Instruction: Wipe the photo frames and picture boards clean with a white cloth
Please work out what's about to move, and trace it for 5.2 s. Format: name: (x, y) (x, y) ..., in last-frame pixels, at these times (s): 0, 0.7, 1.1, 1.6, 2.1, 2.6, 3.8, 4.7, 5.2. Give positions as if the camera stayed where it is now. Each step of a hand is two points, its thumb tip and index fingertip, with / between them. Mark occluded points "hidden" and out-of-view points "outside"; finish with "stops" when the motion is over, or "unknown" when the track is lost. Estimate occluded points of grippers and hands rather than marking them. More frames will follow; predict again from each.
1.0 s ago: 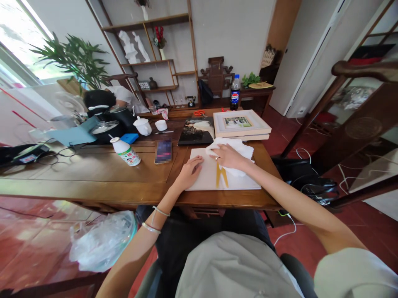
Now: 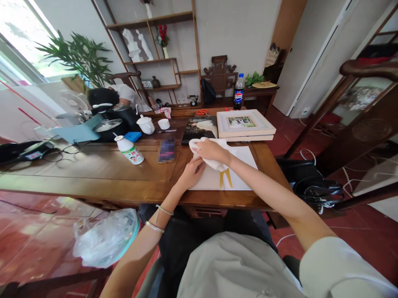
white cloth: (210, 153) (222, 174) (243, 178) (255, 168) (252, 162) (261, 192) (244, 157) (227, 179) (224, 174)
left hand: (204, 165)/(209, 163) (201, 160)/(202, 149) (204, 166)/(208, 158) stops
right hand: (196, 149)/(198, 152) (210, 188)/(204, 187) (244, 189)/(230, 187) (261, 183)/(245, 182) (240, 169)/(239, 167) (265, 204)/(247, 203) (233, 164)/(226, 160) (210, 196)/(204, 192) (207, 185)/(202, 182)

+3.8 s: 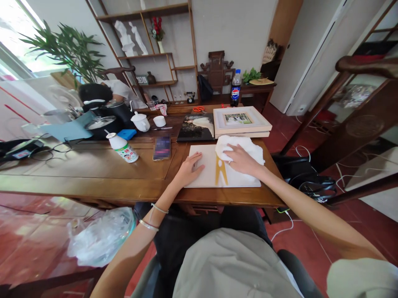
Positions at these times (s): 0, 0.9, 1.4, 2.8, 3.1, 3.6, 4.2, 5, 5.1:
white cloth: (240, 154) (223, 176) (220, 171) (255, 178) (244, 152) (255, 186) (241, 163) (235, 175) (235, 178)
right hand: (230, 161)/(222, 158) (206, 193)/(200, 190) (203, 182)/(198, 179) (258, 195)/(247, 196) (239, 158)/(231, 157) (260, 200)/(244, 200) (238, 180)/(224, 175) (232, 193)/(218, 190) (235, 197)/(219, 193)

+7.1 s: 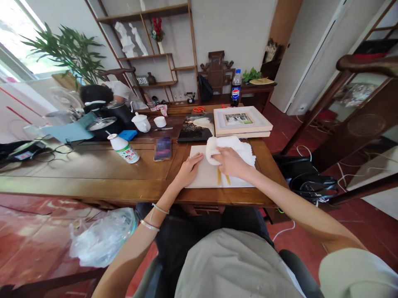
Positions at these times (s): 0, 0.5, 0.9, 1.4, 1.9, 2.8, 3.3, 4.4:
white cloth: (230, 154) (228, 172) (229, 158) (236, 155) (260, 187) (257, 172) (233, 151) (206, 150)
right hand: (221, 165)/(213, 161) (222, 181)/(214, 179) (225, 171)/(213, 169) (236, 166)/(225, 163) (262, 199)/(243, 198) (259, 178)/(243, 174) (223, 148)/(219, 148) (195, 147)/(194, 147)

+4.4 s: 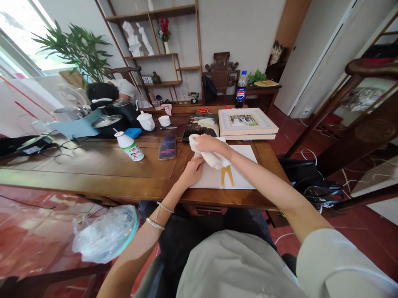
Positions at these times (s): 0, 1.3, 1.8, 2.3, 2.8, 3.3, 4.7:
white cloth: (211, 151) (227, 182) (226, 168) (246, 174) (267, 193) (253, 156) (255, 170)
right hand: (200, 147)/(199, 147) (212, 201)/(206, 196) (209, 179)/(203, 172) (245, 182)/(234, 180) (272, 205)/(255, 206) (246, 162)/(242, 160) (244, 181)/(248, 183)

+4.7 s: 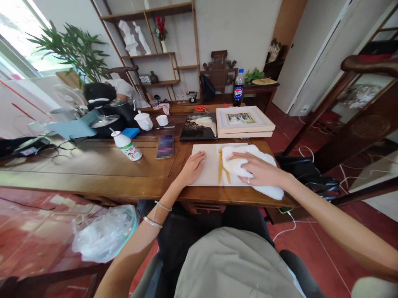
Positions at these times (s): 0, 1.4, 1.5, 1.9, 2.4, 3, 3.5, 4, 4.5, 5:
white cloth: (251, 166) (254, 174) (259, 185) (244, 155) (245, 178) (237, 178) (230, 166) (236, 173) (212, 149) (253, 152)
right hand: (241, 178)/(245, 180) (250, 188)/(245, 187) (256, 203)/(253, 205) (234, 150)/(234, 151) (240, 198)/(236, 197) (226, 197)/(220, 192) (210, 178)/(204, 173) (224, 183)/(226, 183) (200, 148)/(202, 150) (244, 151)/(247, 154)

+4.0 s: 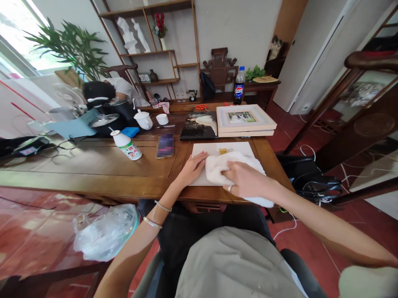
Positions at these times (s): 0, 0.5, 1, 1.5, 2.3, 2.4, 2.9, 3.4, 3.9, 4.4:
white cloth: (237, 173) (212, 149) (254, 152) (254, 160) (259, 169) (254, 159) (265, 178) (245, 151) (243, 171) (237, 159)
right hand: (225, 183)/(226, 183) (200, 147)/(202, 150) (244, 150)/(247, 153) (244, 160)/(246, 160) (252, 177)/(252, 173) (245, 166)/(244, 163) (264, 190)/(263, 193) (234, 152)/(235, 153) (239, 183)/(236, 184) (225, 171)/(221, 169)

